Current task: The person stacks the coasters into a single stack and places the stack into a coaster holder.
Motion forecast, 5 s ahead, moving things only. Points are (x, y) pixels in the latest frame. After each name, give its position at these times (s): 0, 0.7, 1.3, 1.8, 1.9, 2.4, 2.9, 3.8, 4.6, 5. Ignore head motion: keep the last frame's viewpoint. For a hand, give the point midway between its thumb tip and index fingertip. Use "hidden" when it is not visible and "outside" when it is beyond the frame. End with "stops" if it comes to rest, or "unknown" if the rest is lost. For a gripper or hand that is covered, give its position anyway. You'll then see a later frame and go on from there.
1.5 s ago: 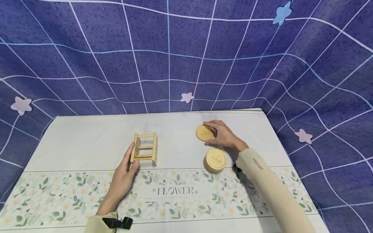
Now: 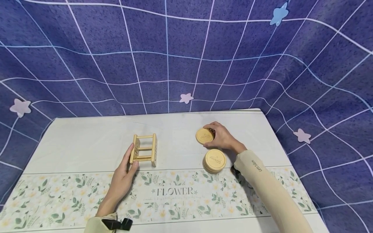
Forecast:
round wooden coaster: (204, 135) (207, 135) (212, 134) (214, 135) (215, 136) (217, 140) (217, 146) (218, 152) (216, 157) (216, 158)
right hand: (199, 137) (202, 136) (206, 135) (210, 136) (210, 136) (212, 140) (212, 146) (212, 153) (211, 158) (211, 159)

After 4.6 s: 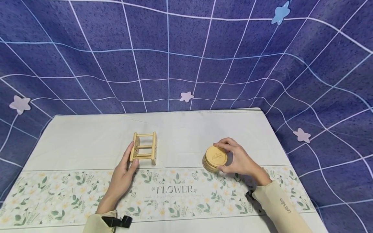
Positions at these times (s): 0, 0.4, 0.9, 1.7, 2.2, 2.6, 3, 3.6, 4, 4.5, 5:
stack of round wooden coasters: (212, 164) (212, 164) (212, 164) (212, 164) (212, 164) (212, 164) (212, 164) (212, 164) (212, 164) (212, 164) (218, 160)

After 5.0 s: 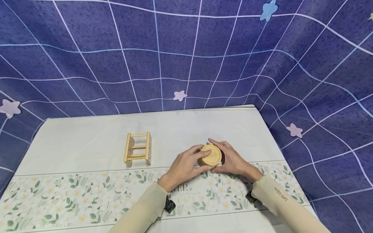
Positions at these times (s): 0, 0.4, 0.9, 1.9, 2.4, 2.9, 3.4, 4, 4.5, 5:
round wooden coaster: (212, 154) (211, 154) (211, 154) (210, 153) (209, 152) (208, 151) (208, 152) (206, 150) (204, 146) (202, 144)
stack of round wooden coasters: (210, 157) (210, 157) (209, 157) (209, 157) (208, 157) (207, 157) (208, 157) (208, 155) (207, 153) (206, 150)
left hand: (207, 159) (205, 160) (203, 159) (203, 159) (201, 158) (201, 158) (202, 159) (201, 158) (200, 156) (198, 154)

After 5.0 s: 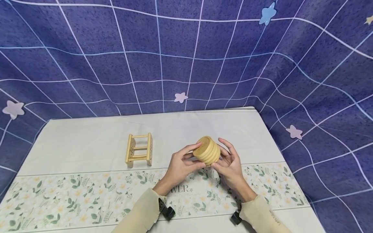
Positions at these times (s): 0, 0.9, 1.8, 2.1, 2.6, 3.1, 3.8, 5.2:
stack of round wooden coasters: (207, 151) (204, 149) (198, 146) (195, 145) (190, 144) (187, 143) (177, 143) (158, 139)
left hand: (199, 155) (195, 153) (183, 145) (180, 143) (176, 142) (173, 141) (163, 142) (143, 139)
right hand: (211, 151) (206, 150) (199, 145) (196, 144) (192, 143) (188, 141) (179, 141) (160, 137)

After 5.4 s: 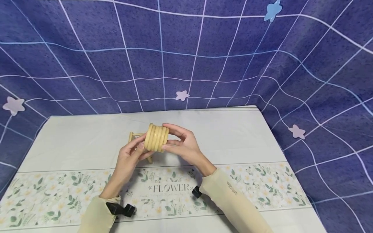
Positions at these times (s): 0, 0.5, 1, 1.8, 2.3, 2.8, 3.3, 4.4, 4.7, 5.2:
stack of round wooden coasters: (157, 138) (151, 137) (146, 135) (138, 134) (134, 135) (132, 136) (132, 138) (135, 138) stops
left hand: (142, 138) (137, 138) (132, 136) (125, 136) (122, 138) (121, 139) (121, 141) (123, 141) stops
right hand: (159, 136) (153, 135) (148, 132) (140, 131) (135, 133) (134, 134) (133, 136) (136, 136) stops

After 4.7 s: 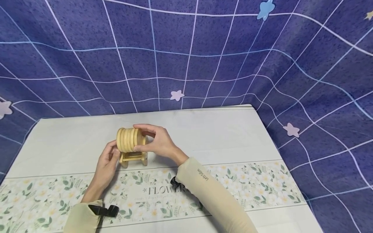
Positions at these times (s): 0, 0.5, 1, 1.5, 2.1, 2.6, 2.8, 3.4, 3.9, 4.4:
stack of round wooden coasters: (129, 140) (130, 141) (131, 142) (130, 143) (131, 143) (132, 145) stops
right hand: (130, 138) (130, 139) (131, 140) (133, 138) (133, 139) (134, 142) stops

